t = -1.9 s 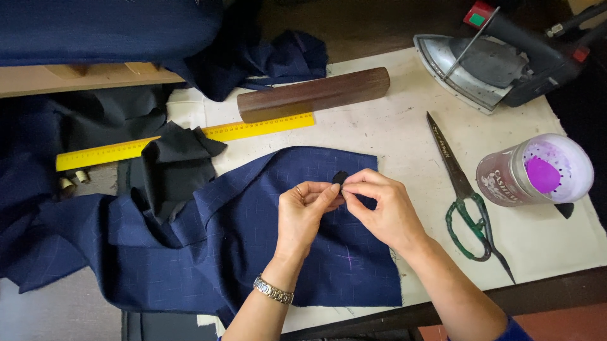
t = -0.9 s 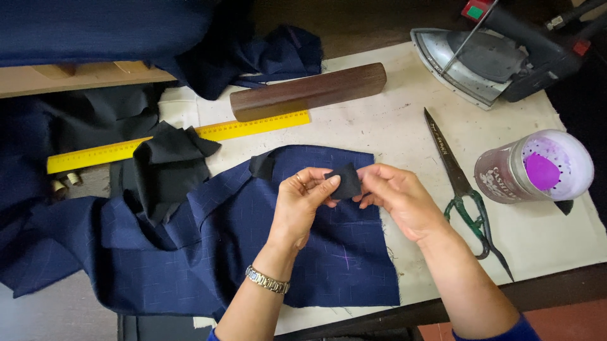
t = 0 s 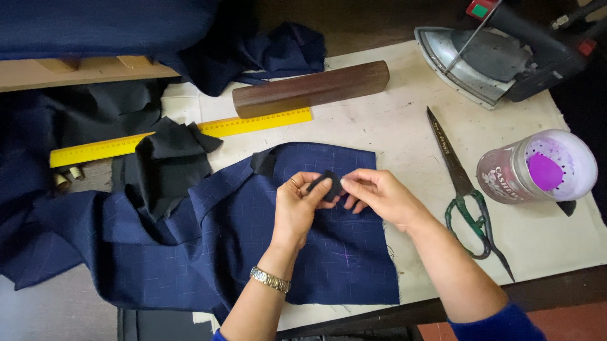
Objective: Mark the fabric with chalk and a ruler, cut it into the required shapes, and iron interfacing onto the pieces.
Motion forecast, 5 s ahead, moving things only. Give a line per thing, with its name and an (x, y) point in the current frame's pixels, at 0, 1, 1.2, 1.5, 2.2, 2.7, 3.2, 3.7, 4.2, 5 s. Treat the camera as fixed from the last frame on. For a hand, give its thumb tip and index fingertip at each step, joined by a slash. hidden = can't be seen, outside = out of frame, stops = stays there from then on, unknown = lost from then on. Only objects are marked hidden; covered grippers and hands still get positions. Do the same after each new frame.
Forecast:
small black interfacing square: (327, 186) (290, 168) (306, 167) (326, 182) (335, 194) (334, 193) stops
left hand: (329, 181)/(326, 179) (292, 165)/(296, 164) (303, 162)/(307, 161) (321, 174)/(324, 174) (328, 194)/(327, 199) (328, 193)/(323, 200) (329, 193)/(324, 199) (329, 193)/(323, 199) (329, 191)/(324, 199) (329, 188)/(319, 192)
right hand: (344, 183)/(337, 185) (371, 154)/(360, 151) (352, 166)/(340, 161) (350, 180)/(344, 175) (347, 193)/(348, 193) (343, 191)/(348, 191) (343, 191)/(349, 192) (344, 191)/(349, 190) (459, 156)/(455, 152) (537, 5)/outside

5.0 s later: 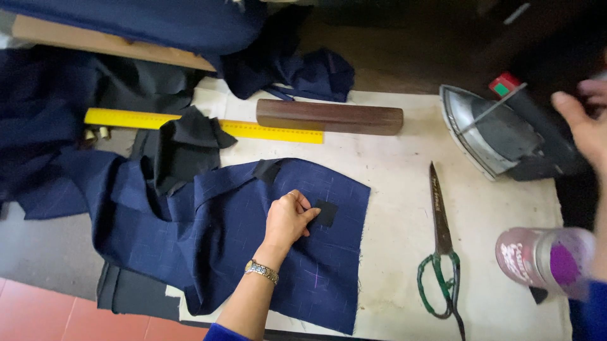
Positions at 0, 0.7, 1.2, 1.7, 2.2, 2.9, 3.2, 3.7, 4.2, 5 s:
steam iron with red knob: (507, 135) (508, 136) (525, 130) (483, 177) (419, 207) (366, 216) (349, 217) (356, 216) (345, 215) (339, 219)
left hand: (318, 211)/(307, 212) (306, 227)/(306, 223) (318, 243)/(323, 223) (313, 211)/(305, 212) (314, 213)/(309, 219) (273, 220)/(271, 218) (262, 228)/(257, 228) (252, 223)/(244, 221) (226, 228)/(197, 216) (259, 169)/(252, 167)
right hand: (558, 98)/(578, 87) (513, 90)/(505, 115) (529, 97)/(524, 114) (499, 149)/(506, 167) (424, 190)/(439, 201) (353, 210)/(368, 208) (332, 211)/(355, 206) (339, 216)/(362, 208) (328, 224)/(342, 198) (339, 226)/(345, 213)

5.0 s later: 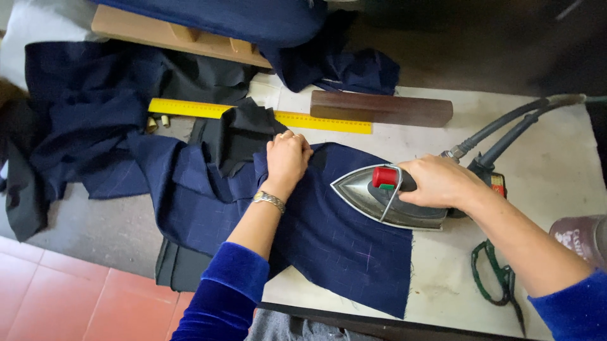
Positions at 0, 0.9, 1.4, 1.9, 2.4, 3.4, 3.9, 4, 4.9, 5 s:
steam iron with red knob: (396, 194) (396, 195) (395, 195) (395, 195) (379, 190) stops
dark wooden clapper block: (381, 109) (381, 109) (381, 109) (381, 109) (381, 109) (380, 107) (370, 101) (351, 88) (288, 114) (295, 118)
green-handled tailor's shears: (494, 242) (494, 242) (494, 242) (494, 242) (494, 242) (494, 242) (513, 223) (534, 218) stops
left hand: (309, 154)/(303, 151) (252, 174)/(251, 181) (275, 193)/(255, 194) (275, 185)/(259, 177) (282, 173)/(264, 175) (343, 100)/(349, 97) (357, 118)/(355, 93) (344, 108)/(335, 86) (262, 161)/(243, 127) (270, 164)/(252, 130)
right hand: (400, 197)/(404, 187) (401, 197)/(405, 185) (401, 195)/(404, 185) (400, 194)/(403, 183) (381, 190)/(385, 179) (459, 176)/(461, 164) (504, 223)/(516, 209) (540, 201)/(551, 189) (389, 190)/(395, 182) (390, 190)/(396, 183)

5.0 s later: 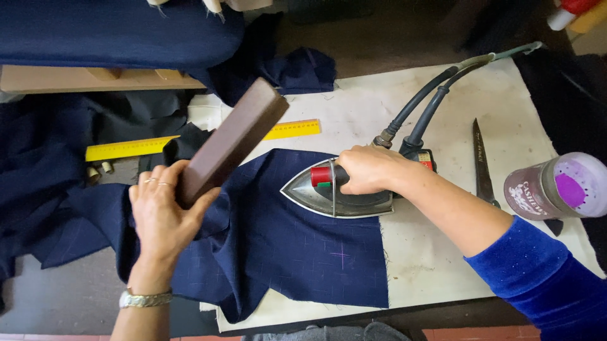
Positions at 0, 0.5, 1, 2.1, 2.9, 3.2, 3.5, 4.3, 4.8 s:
steam iron with red knob: (345, 189) (346, 188) (348, 189) (412, 142) (419, 123) stops
dark wooden clapper block: (231, 144) (241, 152) (254, 151) (316, 157) (358, 184) (361, 172) (353, 155) (254, 82) (254, 82)
navy fabric piece with chalk crosses: (254, 230) (254, 230) (254, 230) (254, 230) (254, 230) (254, 230) (254, 230) (259, 226) (253, 173)
left hand: (218, 195)/(190, 166) (232, 198)/(204, 172) (242, 196)/(215, 171) (294, 199)/(293, 167) (337, 218)/(340, 187) (339, 209)/(342, 178) (329, 194)/(331, 165) (271, 172)/(260, 151) (242, 112)/(233, 91)
right hand: (346, 192)/(352, 182) (347, 189)/(354, 180) (349, 190)/(355, 182) (400, 124)/(419, 125) (408, 101)/(424, 103) (407, 103)/(424, 105) (406, 101)/(423, 95) (355, 170)/(357, 163) (341, 100)/(345, 84)

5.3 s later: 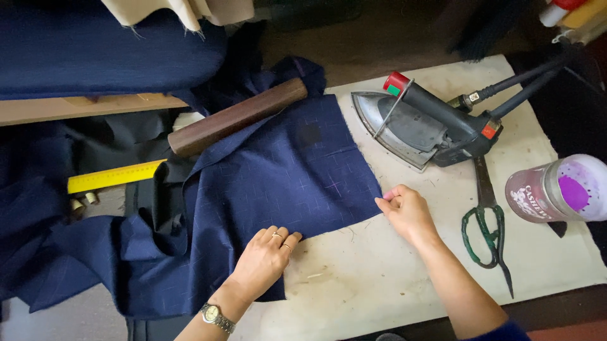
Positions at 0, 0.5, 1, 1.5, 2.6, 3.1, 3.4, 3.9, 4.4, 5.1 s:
small black interfacing square: hidden hidden (322, 205) (332, 208) (344, 214) (340, 233) (339, 215) (333, 203) stops
left hand: (291, 247)/(298, 234) (295, 269)/(295, 255) (305, 183)/(328, 176) (300, 186)/(332, 179) (340, 218)/(340, 209) (338, 230)/(330, 226) (335, 210)/(338, 204) (328, 198)/(328, 195) (329, 198)/(329, 194) (335, 177)/(327, 190)
right hand: (378, 201)/(385, 203) (378, 227)/(386, 228) (365, 185)/(357, 183) (341, 208)/(341, 210) (348, 220)/(341, 205) (347, 237)/(347, 232) (370, 210)/(364, 208) (369, 206)/(360, 205) (364, 212)/(354, 208) (358, 217)/(342, 210)

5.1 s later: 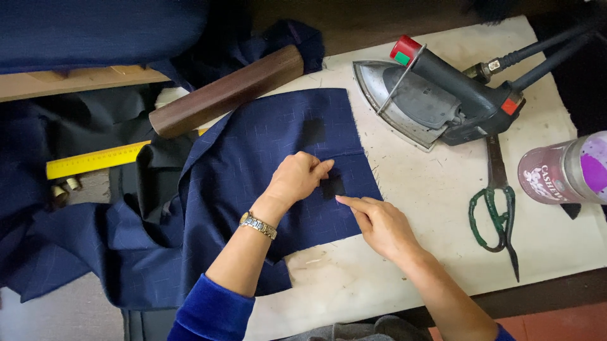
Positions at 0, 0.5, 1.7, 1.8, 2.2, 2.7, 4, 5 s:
steam iron with red knob: (422, 101) (422, 101) (428, 104) (427, 104) (410, 166) (384, 200) (325, 200) (342, 211)
navy fabric piece with chalk crosses: (237, 198) (237, 198) (237, 198) (237, 198) (237, 198) (237, 198) (232, 212) (230, 222)
left hand: (333, 165)/(325, 178) (322, 180)/(319, 180) (326, 225)/(332, 204) (325, 225)/(332, 204) (324, 226)/(330, 207) (274, 227)/(282, 218) (202, 186)/(175, 163) (225, 271)/(193, 266)
right hand: (358, 209)/(341, 201) (358, 208)/(340, 199) (411, 74)/(419, 93) (411, 73)/(426, 91) (412, 136)/(427, 160) (358, 203)/(404, 205) (307, 219)/(327, 181) (345, 203)/(353, 198)

